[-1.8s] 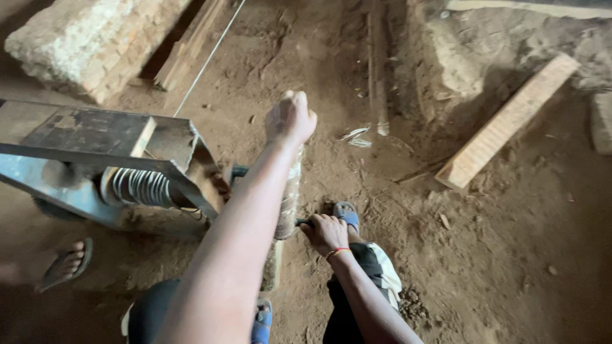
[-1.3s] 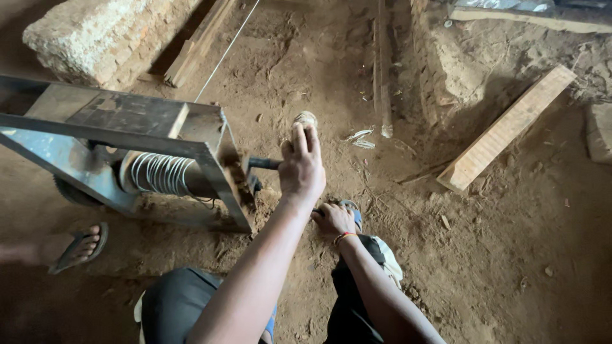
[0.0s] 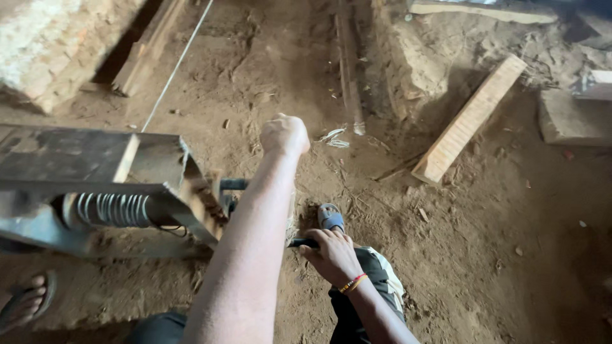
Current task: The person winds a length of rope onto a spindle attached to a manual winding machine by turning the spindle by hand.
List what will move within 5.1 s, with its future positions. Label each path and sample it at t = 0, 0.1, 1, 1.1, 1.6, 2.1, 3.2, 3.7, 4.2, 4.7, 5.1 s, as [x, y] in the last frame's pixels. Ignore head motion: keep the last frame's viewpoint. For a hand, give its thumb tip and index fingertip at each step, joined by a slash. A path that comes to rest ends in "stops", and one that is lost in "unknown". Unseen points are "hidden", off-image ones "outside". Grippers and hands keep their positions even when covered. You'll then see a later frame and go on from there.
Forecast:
rope-wrapped hand wheel with crank handle: [291, 196] [292, 195] [278, 180] [276, 178] [275, 188] [276, 191] [282, 189] [283, 189] [284, 189] [284, 188] [275, 190]
left hand: [297, 140]/[291, 129] [296, 139]/[292, 131] [273, 141]/[272, 130] [247, 187]/[245, 179] [287, 255]/[274, 217] [290, 254]/[285, 225] [283, 258]/[259, 211] [286, 257]/[266, 211] [288, 260]/[272, 222] [271, 254]/[284, 217] [273, 254]/[279, 221]
right hand: [301, 250]/[305, 235] [304, 237]/[312, 216] [263, 195]/[292, 154] [262, 193]/[293, 152] [261, 201]/[287, 156] [267, 169]/[287, 128] [267, 151]/[290, 119] [270, 147]/[287, 129] [274, 136]/[285, 135] [278, 139]/[281, 136] [269, 134]/[283, 112]

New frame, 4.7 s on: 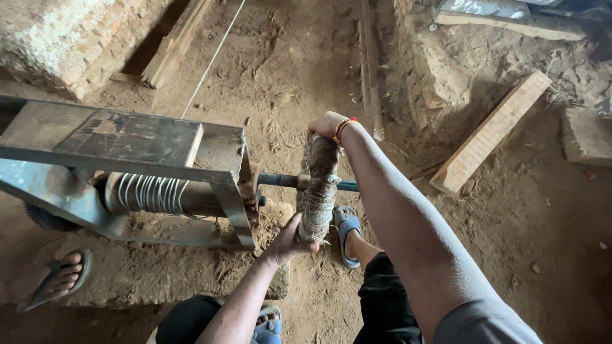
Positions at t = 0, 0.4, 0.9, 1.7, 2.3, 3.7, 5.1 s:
left hand: [314, 248]/[318, 214] [314, 248]/[314, 217] [317, 247]/[316, 217] [313, 241]/[315, 223] [315, 245]/[317, 222] [324, 253]/[318, 225] [318, 261]/[298, 209]
right hand: [311, 138]/[312, 135] [313, 132]/[326, 112] [347, 169]/[359, 169] [345, 144]/[355, 149] [345, 133]/[355, 141] [342, 119]/[352, 125] [345, 111]/[356, 120]

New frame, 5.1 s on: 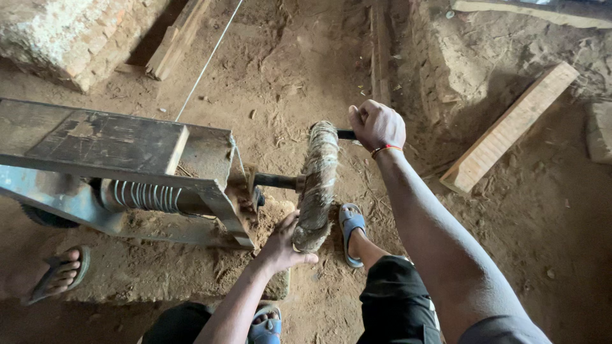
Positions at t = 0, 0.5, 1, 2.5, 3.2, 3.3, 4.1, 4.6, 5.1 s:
left hand: [318, 265]/[299, 210] [321, 259]/[309, 213] [327, 260]/[319, 219] [305, 246]/[302, 201] [302, 246]/[298, 204] [305, 243]/[300, 206] [305, 235]/[309, 209] [311, 260]/[315, 219] [325, 255]/[320, 223]
right hand: [351, 108]/[363, 118] [350, 111]/[363, 124] [350, 110]/[360, 120] [349, 110]/[357, 123] [342, 136]/[354, 129] [342, 136]/[354, 130] [342, 143]/[351, 140] [340, 141]/[351, 142] [340, 144]/[348, 146]

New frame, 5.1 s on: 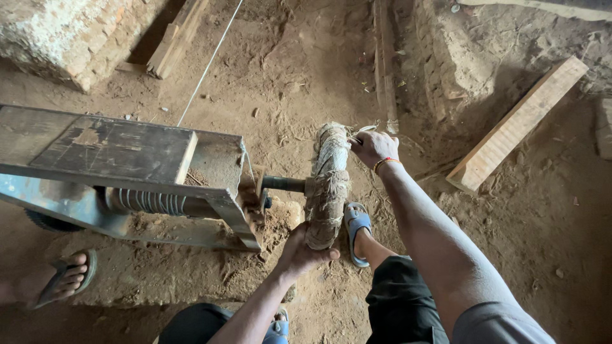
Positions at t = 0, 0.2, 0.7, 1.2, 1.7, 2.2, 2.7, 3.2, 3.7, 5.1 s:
left hand: [337, 257]/[330, 224] [337, 252]/[330, 225] [341, 243]/[330, 237] [341, 235]/[331, 233] [323, 252]/[326, 225] [326, 235]/[329, 237] [329, 224]/[334, 233] [329, 223]/[327, 220] [360, 195]/[336, 153] [341, 156]/[329, 131]
right hand: [348, 143]/[357, 145] [350, 145]/[356, 147] [347, 148]/[356, 150] [348, 150]/[354, 153] [345, 148]/[353, 151] [350, 160]/[354, 161] [348, 165]/[350, 167] [347, 168]/[352, 170] [346, 174]/[351, 167] [332, 211]/[342, 199]

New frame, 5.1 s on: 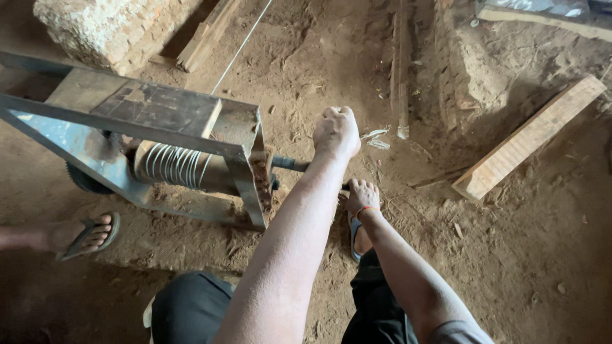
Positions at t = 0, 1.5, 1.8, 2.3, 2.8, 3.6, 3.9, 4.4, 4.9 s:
left hand: [349, 135]/[340, 113] [351, 128]/[340, 118] [343, 161]/[339, 125] [343, 153]/[335, 115] [346, 139]/[337, 115] [351, 135]/[340, 116] [352, 132]/[343, 118] [353, 129]/[347, 121] [354, 126]/[349, 127]
right hand: [339, 197]/[348, 187] [339, 202]/[347, 204] [336, 201]/[344, 200] [338, 204]/[345, 205] [335, 212]/[347, 216] [338, 221]/[348, 222] [340, 226]/[349, 227] [356, 204]/[359, 191] [320, 175]/[355, 137]

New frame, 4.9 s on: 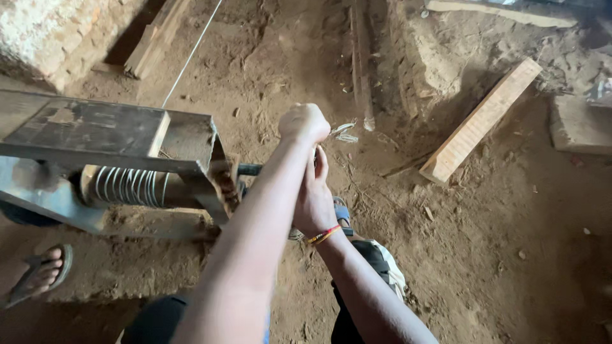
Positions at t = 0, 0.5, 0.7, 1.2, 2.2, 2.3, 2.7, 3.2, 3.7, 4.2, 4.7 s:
rope-wrapped hand wheel with crank handle: [306, 174] [291, 174] [289, 179] [294, 183] [303, 181] [301, 182] [297, 181] [296, 178] [294, 173] [298, 176] [298, 183]
left hand: [316, 128]/[312, 129] [287, 244]/[282, 221] [296, 243]/[291, 218] [300, 240]/[293, 228] [302, 243]/[299, 225] [303, 242]/[300, 225] [300, 240]/[299, 224] [299, 236]/[294, 226] [299, 228]/[296, 222] [294, 227]/[301, 217] [293, 225]/[299, 216]
right hand: [285, 182]/[316, 141] [279, 193]/[301, 145] [275, 188]/[302, 140] [280, 164]/[303, 118] [288, 147]/[308, 118] [286, 147]/[306, 117] [285, 139]/[303, 109] [285, 135]/[300, 118] [282, 130]/[291, 130] [287, 131]/[295, 132] [279, 145]/[298, 106]

